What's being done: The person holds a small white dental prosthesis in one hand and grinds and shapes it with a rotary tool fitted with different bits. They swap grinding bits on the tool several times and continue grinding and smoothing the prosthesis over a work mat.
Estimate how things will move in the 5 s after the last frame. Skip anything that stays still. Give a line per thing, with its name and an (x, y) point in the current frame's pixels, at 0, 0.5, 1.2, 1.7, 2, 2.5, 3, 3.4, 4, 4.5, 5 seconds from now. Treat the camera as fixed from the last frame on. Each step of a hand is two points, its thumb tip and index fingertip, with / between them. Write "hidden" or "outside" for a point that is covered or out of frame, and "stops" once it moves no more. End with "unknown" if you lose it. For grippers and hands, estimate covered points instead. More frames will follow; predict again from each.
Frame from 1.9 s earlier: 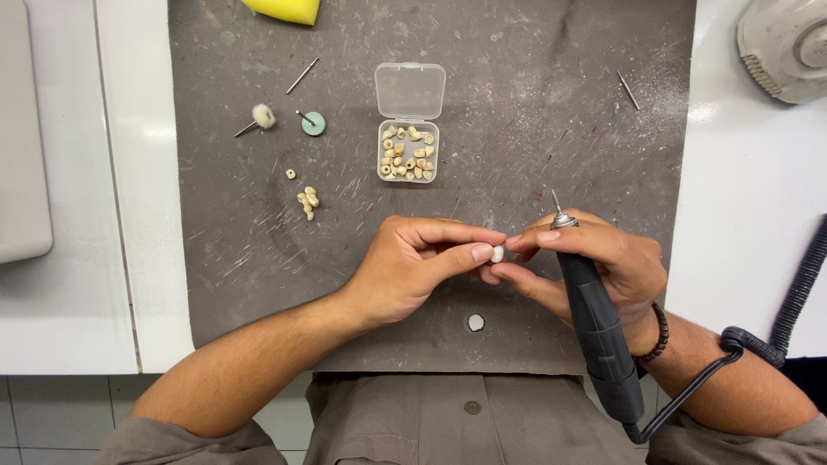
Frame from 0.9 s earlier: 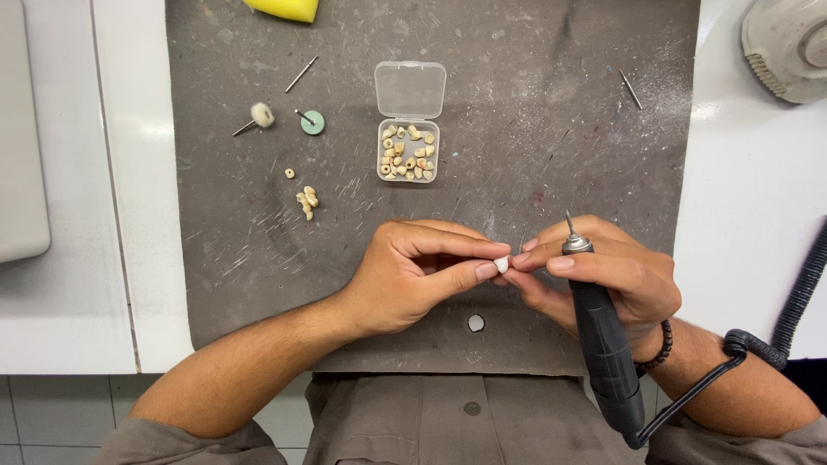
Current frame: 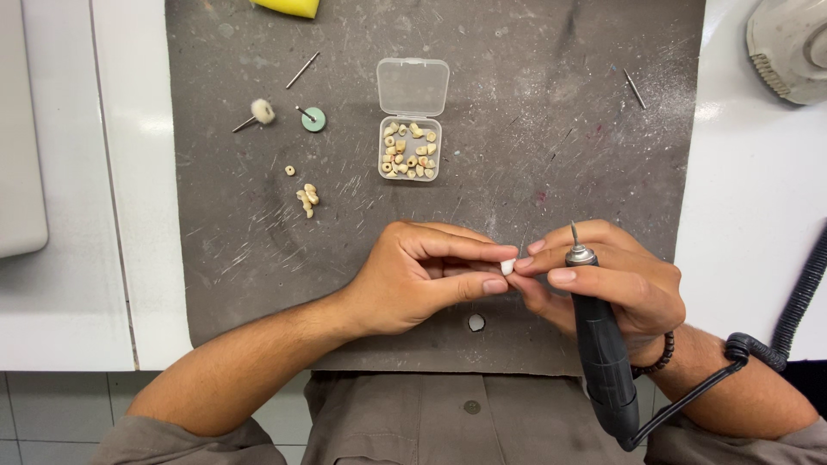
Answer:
small white dental prosthesis: (508, 267) (500, 251) (493, 243) stops
black corded rotary tool: (601, 346) (696, 337) (617, 345) (619, 349) (624, 347) (625, 344) (620, 344) (619, 343) (619, 342) (621, 343) (619, 349)
left hand: (491, 284)/(510, 256) (487, 267)/(506, 239) (482, 255)/(502, 229) stops
right hand: (518, 288)/(559, 263) (576, 287)/(568, 254) (512, 278)/(534, 257) (508, 284)/(527, 260) (511, 276)/(532, 257) (511, 283)/(530, 260) (510, 281)/(532, 258) (512, 279)/(532, 257) (509, 284)/(529, 259) stops

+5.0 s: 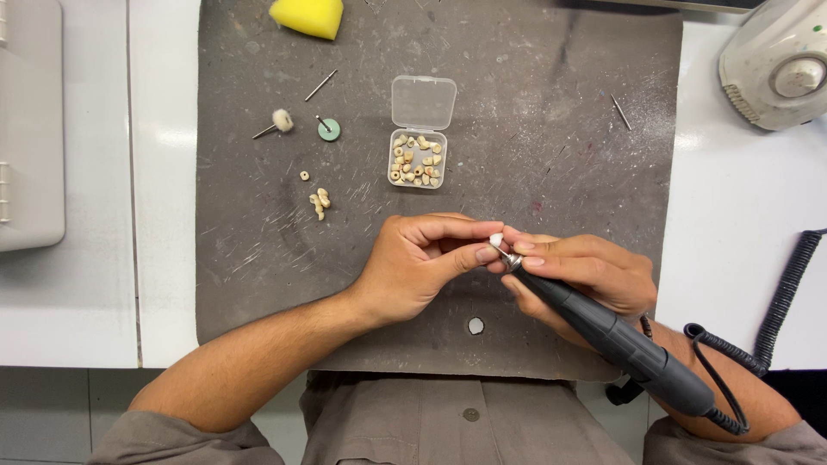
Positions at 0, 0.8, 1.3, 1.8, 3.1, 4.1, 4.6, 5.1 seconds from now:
black corded rotary tool: (611, 335) (601, 345) (598, 349) (602, 347) stops

